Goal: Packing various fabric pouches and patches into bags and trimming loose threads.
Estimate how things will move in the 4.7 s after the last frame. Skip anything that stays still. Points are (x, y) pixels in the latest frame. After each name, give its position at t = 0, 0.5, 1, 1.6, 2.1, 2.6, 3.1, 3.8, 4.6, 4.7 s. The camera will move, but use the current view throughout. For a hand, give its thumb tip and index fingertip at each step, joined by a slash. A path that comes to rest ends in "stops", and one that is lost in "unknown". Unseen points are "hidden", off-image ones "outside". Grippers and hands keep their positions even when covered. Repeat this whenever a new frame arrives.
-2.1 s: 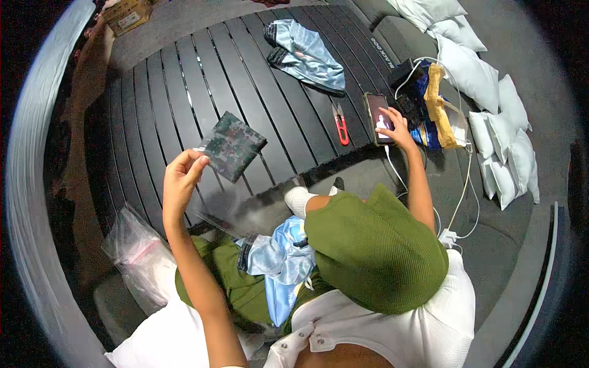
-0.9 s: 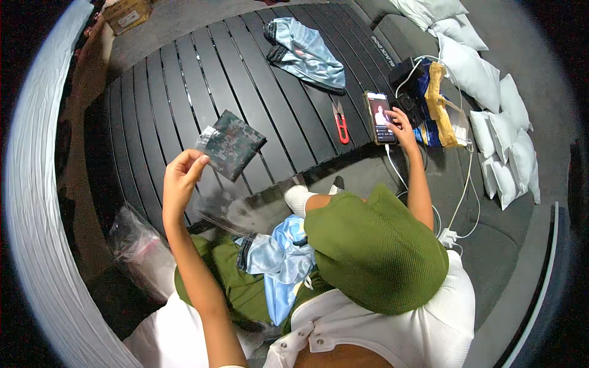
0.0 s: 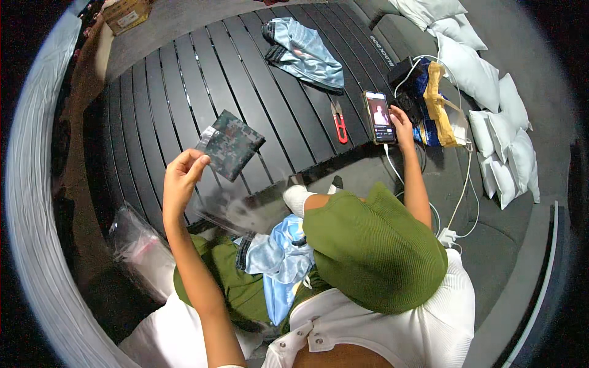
clear plastic bag: (228, 191) (230, 187) (231, 190) (250, 166) (241, 188) (260, 182) (254, 189) (274, 154) (199, 132) (195, 134)
left hand: (206, 157)/(206, 164) (205, 157)/(204, 164) (208, 157)/(209, 163) (232, 157)/(247, 158) (230, 160)/(243, 164) (241, 157)/(243, 158) (238, 153)/(233, 162) (245, 145)/(260, 148) (231, 165)/(228, 136) (208, 160)/(207, 143)
right hand: (390, 116)/(391, 106) (390, 119)/(392, 107) (399, 109)/(396, 107) (254, 181)/(244, 177) (274, 162)/(262, 126) (253, 163)/(249, 156) (263, 158)/(264, 160) (285, 115)/(263, 125) (228, 176)/(199, 152) (223, 179)/(200, 158)

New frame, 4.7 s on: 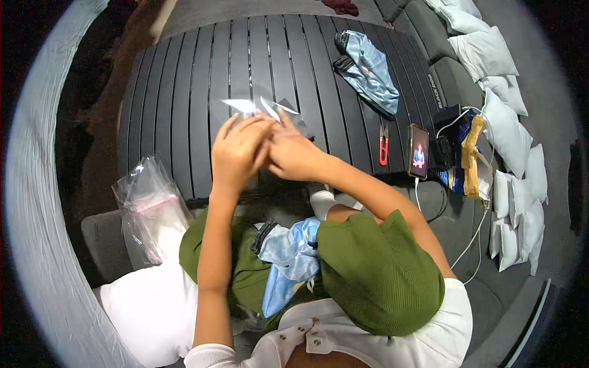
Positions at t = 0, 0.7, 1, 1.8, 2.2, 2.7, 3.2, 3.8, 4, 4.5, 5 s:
folded camouflage fabric with POLICE lettering: (289, 112) (272, 130) (271, 124) (275, 131) (287, 144) (280, 103) (302, 130) (302, 129) (302, 129) (302, 129) (294, 135)
clear plastic bag: (258, 110) (170, 206) (221, 192) (263, 172) (243, 166) (223, 141) (197, 89) (287, 114) (288, 112) (283, 109) (269, 107)
left hand: (265, 139)/(270, 122) (124, 136)/(152, 134) (230, 128)/(244, 142) (262, 141)/(257, 154) (247, 135)/(246, 148) (203, 120)/(207, 115) (210, 127)/(221, 105) (305, 158)/(302, 133) (298, 152)/(291, 130) (291, 140)/(270, 114) (273, 130)/(253, 110)
right hand: (268, 161)/(253, 134) (294, 158)/(274, 143) (288, 146)/(270, 138) (272, 124)/(258, 108) (283, 132)/(274, 123) (302, 111)/(294, 100) (333, 141)/(329, 125) (329, 121)/(338, 127) (328, 126)/(338, 130) (334, 135)/(340, 126) (315, 169)/(303, 157)

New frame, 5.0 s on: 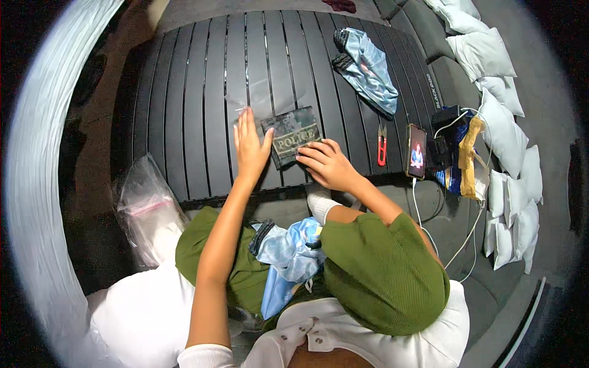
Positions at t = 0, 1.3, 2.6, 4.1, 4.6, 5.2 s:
folded camouflage fabric with POLICE lettering: (292, 135) (293, 123) (335, 125) (340, 144) (353, 139) (377, 140)
clear plastic bag: (265, 106) (260, 121) (247, 138) (304, 121) (338, 130) (367, 127)
left hand: (268, 130)/(248, 108) (288, 139)/(266, 104) (245, 127)/(237, 106) (283, 135)/(292, 97) (311, 153)/(328, 121) (362, 190)/(357, 141)
right hand: (311, 170)/(300, 157) (308, 123)/(312, 134) (346, 124)/(340, 120) (366, 138)/(339, 132) (373, 135)/(351, 127) (393, 135)/(373, 128)

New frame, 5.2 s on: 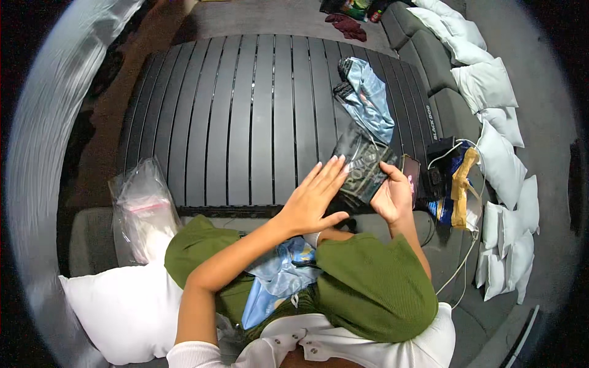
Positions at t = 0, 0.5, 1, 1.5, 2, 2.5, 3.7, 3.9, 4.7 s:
folded camouflage fabric with POLICE lettering: (363, 167) (355, 161) (327, 149) (327, 147) (320, 143) (296, 158) (290, 144) (297, 159) (273, 150)
clear plastic bag: (357, 155) (338, 127) (316, 133) (323, 127) (314, 132) (284, 148) (289, 141) (297, 159) (272, 154)
left hand: (346, 213)/(346, 167) (347, 215)/(347, 168) (344, 211)/(344, 165) (329, 203)/(329, 158) (337, 219)/(341, 182) (271, 149)/(267, 135) (267, 153)/(276, 146) (279, 161)/(287, 158) (252, 154)/(228, 134)
right hand: (383, 164)/(363, 155) (376, 165)/(359, 156) (354, 159)/(334, 150) (351, 155)/(336, 147) (355, 154)/(333, 144) (316, 173)/(308, 160) (352, 148)/(334, 147) (331, 152)/(322, 143) (420, 192)/(422, 183)

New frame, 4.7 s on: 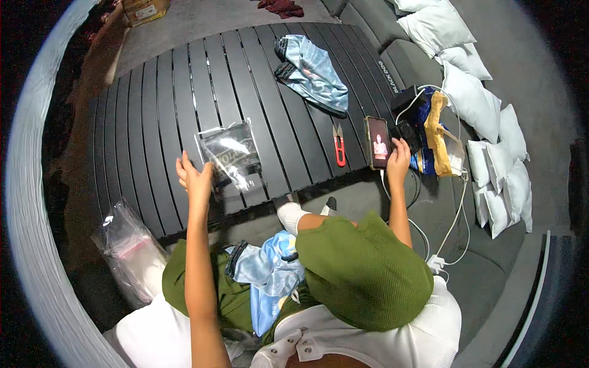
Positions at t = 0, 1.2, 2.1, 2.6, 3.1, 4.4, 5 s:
folded camouflage fabric with POLICE lettering: (229, 154) (229, 154) (231, 150) (235, 142) (238, 140) (238, 142) (241, 144)
clear plastic bag: (230, 157) (230, 157) (232, 155) (236, 146) (238, 145) (238, 142) (243, 149)
left hand: (210, 164)/(183, 152) (216, 163)/(197, 148) (238, 203)/(232, 157) (242, 166)/(223, 141) (228, 166)/(220, 146) (244, 166)/(216, 150) (239, 161)/(233, 143)
right hand: (394, 150)/(393, 140) (380, 162)/(390, 141) (396, 146)/(394, 140) (392, 145)/(392, 140) (261, 198)/(249, 192) (247, 186)/(236, 169) (274, 193)/(264, 187)

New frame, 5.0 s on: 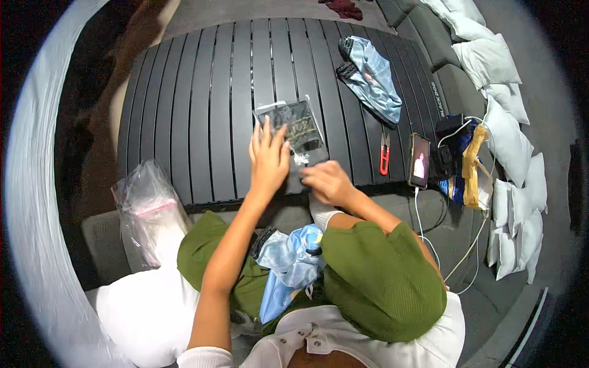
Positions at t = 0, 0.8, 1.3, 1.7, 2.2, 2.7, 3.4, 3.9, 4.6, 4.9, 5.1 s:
folded camouflage fabric with POLICE lettering: (294, 131) (287, 129) (305, 144) (302, 167) (296, 167) (299, 173) (300, 167) (298, 164) (298, 162) (300, 159) (303, 163)
clear plastic bag: (294, 136) (287, 133) (304, 138) (302, 163) (296, 162) (299, 171) (300, 164) (298, 162) (299, 160) (300, 159) (303, 162)
left hand: (289, 146)/(286, 127) (287, 153)/(276, 123) (280, 143)/(285, 132) (271, 129)/(279, 137) (275, 141)/(271, 136) (270, 139)/(273, 137) (267, 141)/(271, 137) (260, 138)/(253, 127) (304, 170)/(313, 149) (305, 170)/(315, 147) (290, 161)/(294, 140)
right hand: (314, 185)/(306, 177) (319, 153)/(307, 132) (336, 124)/(329, 118) (324, 121)/(321, 130) (305, 166)/(301, 148) (281, 141)/(279, 133) (328, 97)/(325, 100) (374, 199)/(375, 203) (353, 198)/(360, 197) (348, 207)/(345, 199) (349, 213)/(337, 202)

